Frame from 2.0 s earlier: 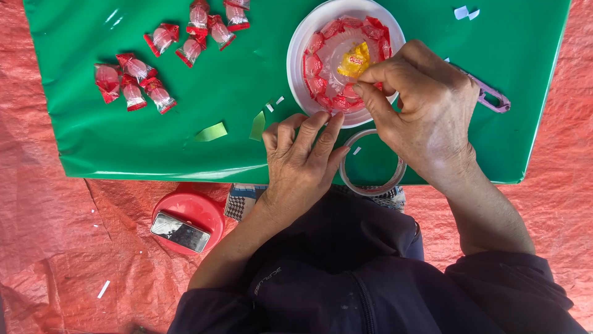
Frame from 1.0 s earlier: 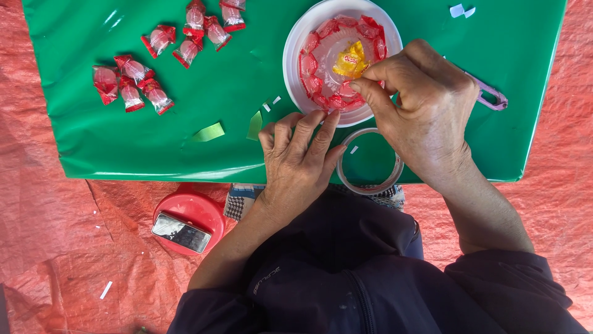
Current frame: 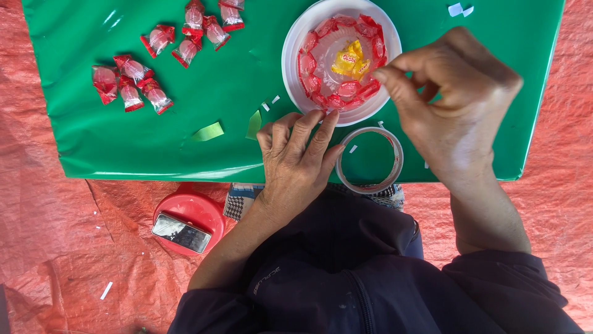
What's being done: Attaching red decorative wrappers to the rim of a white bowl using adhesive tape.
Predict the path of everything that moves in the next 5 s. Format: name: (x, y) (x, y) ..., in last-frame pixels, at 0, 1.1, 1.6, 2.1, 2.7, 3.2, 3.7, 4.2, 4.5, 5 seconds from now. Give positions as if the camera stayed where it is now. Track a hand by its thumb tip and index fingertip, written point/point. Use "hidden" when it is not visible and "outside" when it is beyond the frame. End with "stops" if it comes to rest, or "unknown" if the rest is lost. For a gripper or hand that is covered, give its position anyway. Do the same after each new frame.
left hand: (345, 141)/(335, 111) (346, 139)/(335, 111) (346, 139)/(335, 111) (346, 140)/(335, 112) (345, 139)/(335, 111) (346, 138)/(335, 110) (347, 139)/(335, 110) (345, 140)/(335, 113) (333, 149)/(319, 118) (208, 58)/(178, 36)
right hand: (370, 60)/(392, 77) (349, 72)/(353, 77) (354, 70)/(348, 79) (400, 61)/(405, 47) (351, 79)/(351, 78) (353, 73)/(344, 85) (349, 79)/(348, 71) (453, 74)/(456, 62) (463, 76)/(465, 66) (464, 85)/(467, 76)

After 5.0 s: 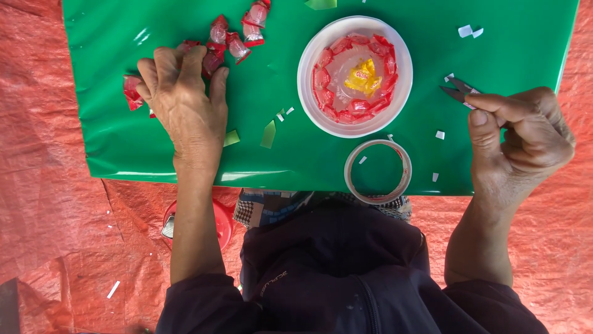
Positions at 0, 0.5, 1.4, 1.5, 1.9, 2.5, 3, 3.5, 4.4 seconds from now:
red and clear wrapped candy: (212, 62) (237, 90) (365, 167) (370, 168) (369, 193) (395, 169) (428, 151) (418, 127) (367, 107)
left hand: (230, 71)/(204, 51) (227, 97)/(245, 92) (363, 169)/(363, 157) (365, 168)/(367, 158) (368, 194)/(370, 182) (309, 137)/(314, 130) (295, 101)/(309, 111) (316, 123)/(328, 129) (342, 138)/(358, 132)
right hand: (472, 103)/(475, 95) (458, 112)/(460, 104) (389, 177)/(382, 154) (384, 172)/(384, 159) (374, 191)/(376, 183) (405, 165)/(406, 166) (449, 152)/(452, 147) (437, 121)/(447, 123) (372, 90)/(381, 97)

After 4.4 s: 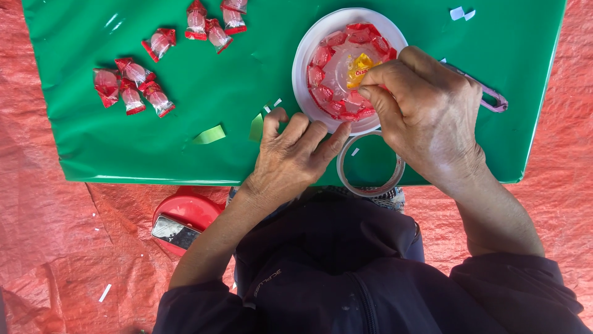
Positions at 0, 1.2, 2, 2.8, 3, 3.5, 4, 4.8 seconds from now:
red and clear wrapped candy: (357, 96) (354, 102) (372, 99) stops
left hand: (331, 130)/(348, 123) (324, 128)/(347, 122) (337, 118)/(338, 113) (357, 99)/(354, 93) (356, 99)/(353, 92) (358, 96)/(356, 90) (357, 96)/(353, 88) (242, 160)/(244, 152)
right hand: (361, 77)/(370, 85) (354, 83)/(360, 83) (447, 86)/(452, 85) (403, 59)/(396, 47) (400, 62)/(393, 51) (384, 66)/(390, 51) (403, 70)/(411, 45) (584, 132)/(590, 105)

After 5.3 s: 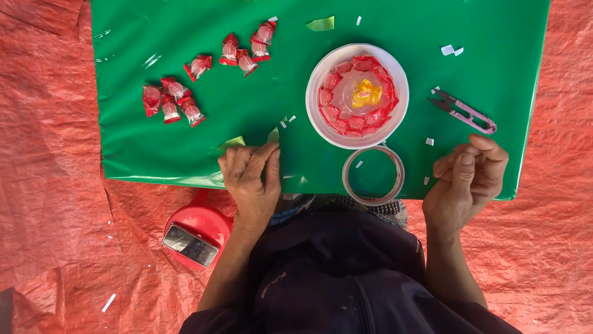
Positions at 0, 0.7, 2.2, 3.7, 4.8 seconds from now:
red and clear wrapped candy: (191, 110) (191, 111) (368, 189) (385, 187) hidden
left hand: (276, 148)/(278, 146) (189, 104)/(173, 100) (370, 184)/(368, 183) (380, 184)/(391, 172) (389, 231)/(396, 225)
right hand: (470, 152)/(472, 141) (470, 153)/(472, 144) (377, 197)/(391, 187) (428, 202)/(447, 176) (376, 236)/(381, 219)

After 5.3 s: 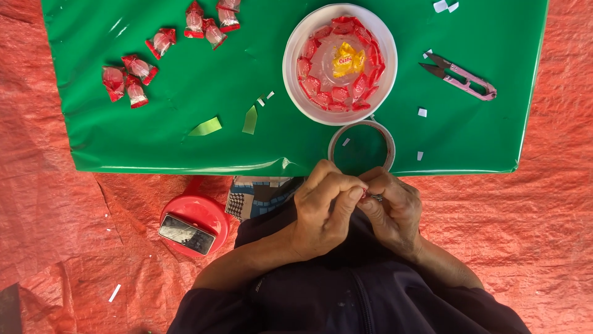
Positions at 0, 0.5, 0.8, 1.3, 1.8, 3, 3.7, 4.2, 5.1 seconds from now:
red and clear wrapped candy: (364, 194) (338, 174) hidden hidden hidden hidden hidden hidden hidden
left hand: (358, 184)/(366, 186) (337, 155)/(341, 144) (331, 118)/(332, 105) (341, 121)/(352, 113) (331, 121)/(359, 97) (336, 115)/(357, 91) (340, 119)/(356, 95) (291, 99)/(288, 89) (289, 92)/(283, 86)
right hand: (365, 198)/(362, 199) (385, 142)/(396, 136) (364, 107)/(372, 105) (355, 88)/(367, 86) (360, 87)/(368, 71) (351, 66)/(360, 58) (354, 68)/(365, 58) (353, 71)/(369, 53) (344, 83)/(360, 63)

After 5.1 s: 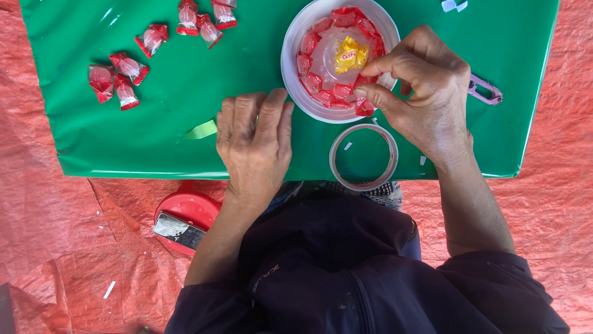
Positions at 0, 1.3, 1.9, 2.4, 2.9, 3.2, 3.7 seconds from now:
red and clear wrapped candy: (364, 82) (369, 90) (417, 93) hidden hidden hidden (419, 95)
left hand: (290, 99)/(284, 93) (336, 108)/(330, 104) (366, 101)/(360, 100) (373, 96)/(358, 90) (373, 83)/(393, 85) (362, 86)/(376, 84) (345, 82)/(368, 80)
right hand: (348, 88)/(365, 69) (355, 90)/(366, 83) (407, 83)/(426, 64) (384, 63)/(367, 88) (377, 53)/(381, 59) (375, 51)/(379, 52) (376, 61)/(391, 40)

